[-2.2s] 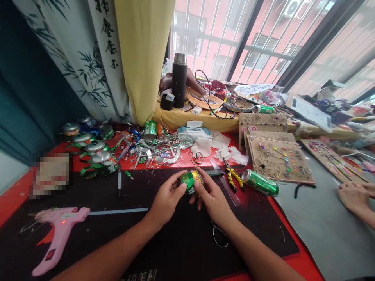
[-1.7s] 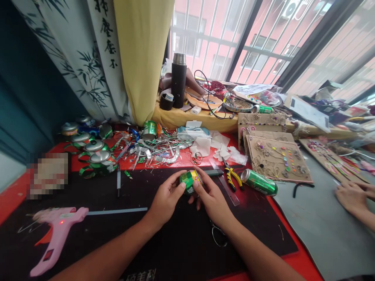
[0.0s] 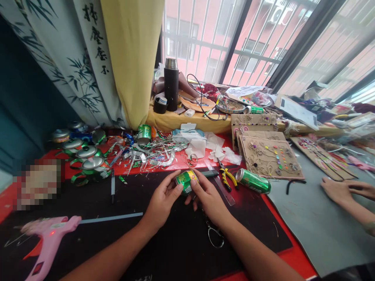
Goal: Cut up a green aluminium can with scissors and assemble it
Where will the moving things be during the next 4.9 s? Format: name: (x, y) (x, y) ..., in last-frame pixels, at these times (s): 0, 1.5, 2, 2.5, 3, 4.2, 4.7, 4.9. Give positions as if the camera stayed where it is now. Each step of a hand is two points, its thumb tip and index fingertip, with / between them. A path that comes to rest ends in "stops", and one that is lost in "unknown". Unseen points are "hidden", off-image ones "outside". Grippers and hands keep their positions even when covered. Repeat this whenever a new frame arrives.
short green can assembly: (186, 182) (163, 174) (166, 173) (181, 185) (198, 163) (203, 154) stops
left hand: (182, 183)/(181, 172) (160, 168)/(164, 169) (171, 175)/(162, 164) (186, 191)/(180, 174) (179, 183)/(173, 165) (179, 185)/(176, 168) stops
right hand: (189, 179)/(186, 167) (192, 177)/(182, 179) (189, 180)/(181, 178) (180, 191)/(183, 171) (197, 161)/(200, 151) (218, 158)/(222, 146) (237, 184)/(232, 164) (237, 183)/(230, 165)

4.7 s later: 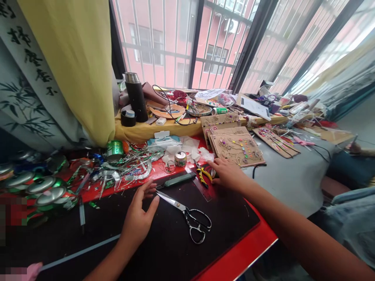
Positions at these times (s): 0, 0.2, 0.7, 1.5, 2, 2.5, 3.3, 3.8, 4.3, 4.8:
whole green aluminium can: hidden hidden hidden (207, 189) (195, 192) (195, 192) (195, 192) (195, 192) (195, 192) (195, 195)
white wipe: (173, 152) (173, 152) (173, 152) (173, 152) (173, 152) (172, 153) (181, 148) (174, 149) (178, 139) (190, 154)
left hand: (156, 195)/(152, 180) (156, 194)/(153, 180) (157, 195)/(155, 182) (158, 195)/(155, 183) (158, 195)/(155, 183) (158, 197)/(158, 187) (159, 196)/(161, 190) (158, 196)/(162, 192) (172, 199)/(176, 185) (179, 208)/(192, 184)
right hand: (212, 179)/(206, 163) (212, 179)/(205, 164) (215, 182)/(204, 166) (198, 189)/(192, 166) (185, 164)/(183, 151) (174, 148)/(174, 143) (185, 141)/(185, 141) (181, 140)/(181, 142) (184, 132)/(185, 135) (197, 154)/(200, 158)

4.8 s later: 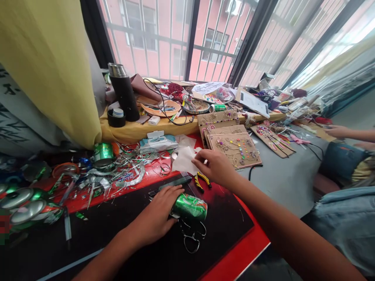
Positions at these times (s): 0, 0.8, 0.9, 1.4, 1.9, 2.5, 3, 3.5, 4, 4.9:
whole green aluminium can: (190, 207) (188, 206) (188, 206) (187, 205) (184, 198) (195, 182) (211, 177) (213, 176) (206, 180) (178, 185)
white wipe: (186, 160) (186, 201) (189, 204) (180, 204) (189, 197) (187, 185) (197, 181) (197, 181) (214, 172) (163, 173)
white wipe: (186, 143) (186, 143) (186, 143) (186, 143) (186, 143) (186, 143) (190, 146) (189, 133) (192, 173) (177, 188)
left hand: (173, 216)/(187, 191) (174, 208)/(175, 187) (176, 210)/(178, 189) (176, 213)/(178, 190) (163, 184)/(169, 176) (191, 181)/(194, 175) (189, 145)/(188, 141) (191, 131)/(188, 133) (192, 170)/(188, 175) (168, 175)/(173, 172)
right hand: (193, 161)/(196, 165) (188, 194)/(184, 186) (184, 196)/(178, 183) (181, 223)/(172, 189) (177, 212)/(172, 193) (194, 175)/(185, 175) (217, 169)/(202, 170) (218, 168)/(201, 172) (211, 169)/(195, 170) (191, 180)/(179, 172)

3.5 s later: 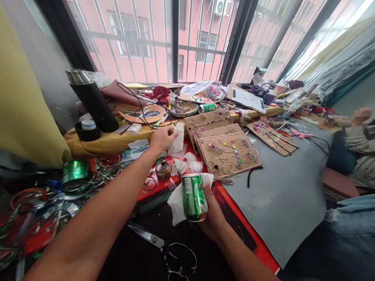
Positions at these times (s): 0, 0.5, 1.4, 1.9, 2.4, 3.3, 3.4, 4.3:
whole green aluminium can: (195, 197) (187, 200) (152, 209) (153, 218) (152, 221) (150, 225) (152, 225) (159, 218)
white wipe: (179, 201) (200, 186) (138, 194) (144, 213) (146, 205) (144, 202) (145, 201) hidden
white wipe: (177, 139) (173, 192) (156, 211) (158, 221) (155, 224) (162, 220) (159, 223) (169, 216)
left hand: (178, 137)/(175, 139) (171, 188)/(167, 193) (146, 194)/(156, 187) (157, 217)/(152, 195) (153, 216)/(155, 194) (145, 214)/(157, 196) (146, 213)/(157, 195) (158, 226)/(151, 199)
right hand: (204, 182)/(187, 187) (196, 184)/(180, 184) (166, 204)/(158, 190) (154, 211)/(152, 197) (156, 212)/(152, 197) (159, 211)/(156, 196) (155, 214)/(156, 197) unknown

